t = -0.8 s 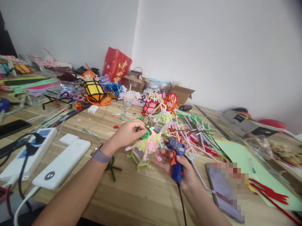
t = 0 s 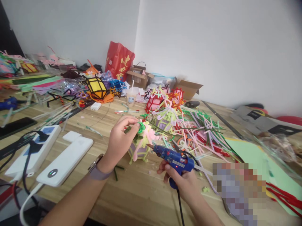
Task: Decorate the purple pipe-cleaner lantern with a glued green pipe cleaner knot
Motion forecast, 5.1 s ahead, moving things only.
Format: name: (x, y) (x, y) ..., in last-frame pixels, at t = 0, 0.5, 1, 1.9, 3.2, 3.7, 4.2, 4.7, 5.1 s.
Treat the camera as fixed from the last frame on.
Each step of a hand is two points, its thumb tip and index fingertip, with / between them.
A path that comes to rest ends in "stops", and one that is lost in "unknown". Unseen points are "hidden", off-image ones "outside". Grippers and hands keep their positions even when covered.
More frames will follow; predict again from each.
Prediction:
bright green pipe-cleaner knot: (141, 127) (134, 125) stops
left hand: (137, 124)/(138, 126) (129, 121)/(131, 123) (129, 122)/(131, 124) (129, 122)/(130, 125) stops

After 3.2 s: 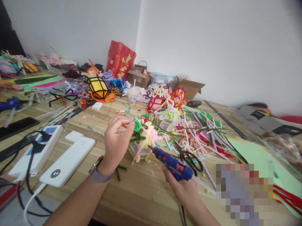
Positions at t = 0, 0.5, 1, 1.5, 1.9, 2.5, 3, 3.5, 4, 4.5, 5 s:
bright green pipe-cleaner knot: (137, 126) (137, 126) (137, 126) (136, 126) (136, 125) (137, 125) (137, 125) (146, 132) (155, 137) (152, 136) (156, 147)
blue hot glue gun: (174, 165) (174, 165) (175, 165) (175, 165) (175, 165) (175, 165) (177, 165) (186, 173) (202, 181) (188, 184) (175, 184)
left hand: (131, 123)/(132, 126) (131, 123)/(132, 126) (131, 123)/(132, 126) (131, 122)/(132, 126) (131, 122)/(132, 126) (131, 122)/(132, 127) (130, 122)/(132, 126) (142, 127)/(144, 131) (149, 131)/(152, 136) (148, 132)/(151, 133) (152, 143)/(153, 146)
right hand: (163, 166)/(163, 169) (164, 165)/(164, 169) (165, 165)/(165, 166) (167, 165)/(165, 166) (167, 165)/(164, 164) (166, 165)/(166, 172) (168, 165)/(166, 169) (175, 173)/(174, 178) (202, 214)/(194, 186) (199, 213)/(185, 193) (186, 194)/(179, 191)

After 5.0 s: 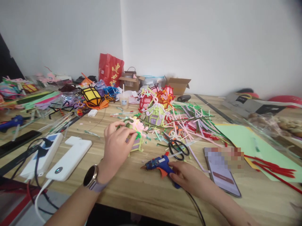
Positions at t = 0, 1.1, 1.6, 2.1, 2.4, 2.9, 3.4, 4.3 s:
bright green pipe-cleaner knot: (138, 135) (139, 135) (139, 136) (136, 136) (135, 137) (134, 136) (134, 136) (132, 138)
left hand: (135, 133)/(137, 135) (136, 132)/(135, 135) (135, 134)/(135, 134) (133, 134)/(135, 120) (132, 135)/(134, 121) (131, 134)/(133, 119) (131, 134)/(133, 119) (127, 136)/(133, 117)
right hand: (172, 173)/(167, 173) (143, 138)/(144, 141) (143, 138)/(144, 142) (142, 139)/(143, 142) (143, 140)/(142, 143) (142, 140)/(142, 143) (142, 140)/(142, 144) (147, 133)/(147, 138)

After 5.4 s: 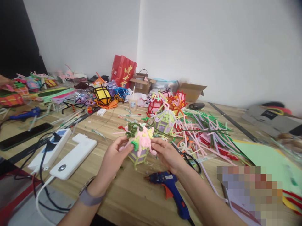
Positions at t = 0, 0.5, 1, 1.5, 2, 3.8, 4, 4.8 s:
bright green pipe-cleaner knot: (135, 145) (126, 149) (126, 151) (130, 148) (135, 145) (138, 143) stops
left hand: (135, 143)/(133, 137) (130, 147)/(127, 137) (130, 149)/(125, 137) (133, 145)/(129, 134) (136, 141)/(130, 131) stops
right hand: (150, 144)/(149, 142) (151, 148)/(157, 139) (148, 151)/(160, 155) (150, 147)/(156, 149) (151, 144)/(154, 143) (152, 143)/(153, 144) unknown

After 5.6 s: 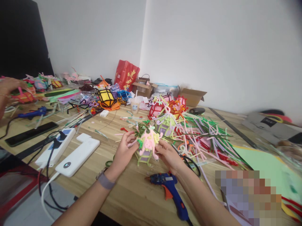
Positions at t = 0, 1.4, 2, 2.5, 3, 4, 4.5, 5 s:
purple pipe-cleaner lantern with pink top and green handle: (147, 144) (148, 145) (150, 143) (148, 147) (152, 138) (162, 139) (150, 147) (167, 146)
bright green pipe-cleaner knot: (140, 144) (146, 147) (135, 134) (140, 129) (145, 124) (156, 124) (162, 123) hidden
left hand: (140, 141)/(135, 133) (136, 137)/(135, 129) (141, 112)/(140, 115) unknown
right hand: (153, 145)/(153, 146) (157, 143)/(154, 139) (162, 138)/(160, 137) (168, 139)/(157, 147) (160, 158)/(162, 142) (164, 150)/(162, 138) (169, 147)/(164, 143) (204, 146)/(198, 145)

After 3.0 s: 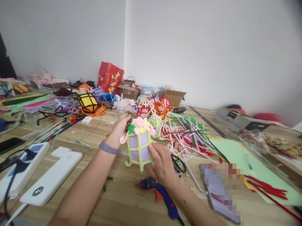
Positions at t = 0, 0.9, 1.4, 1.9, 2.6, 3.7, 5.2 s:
purple pipe-cleaner lantern with pink top and green handle: (140, 143) (149, 143) (138, 153) (153, 151) (147, 145) (180, 128) (180, 127)
bright green pipe-cleaner knot: (132, 129) (142, 128) (148, 127) hidden hidden hidden hidden
purple pipe-cleaner lantern with light green top: (156, 126) (156, 126) (156, 126) (156, 126) (156, 126) (153, 125) (130, 114)
left hand: (136, 113)/(133, 116) (130, 113)/(132, 111) (134, 112)/(135, 118) (152, 121)/(154, 125) (151, 125)/(154, 132) (152, 111)/(153, 115) (142, 132)/(143, 134)
right hand: (149, 162)/(149, 146) (151, 154)/(149, 141) (156, 150)/(151, 146) (187, 144)/(181, 143) (191, 167)/(168, 144) (239, 120)/(223, 119) (223, 118)/(209, 116)

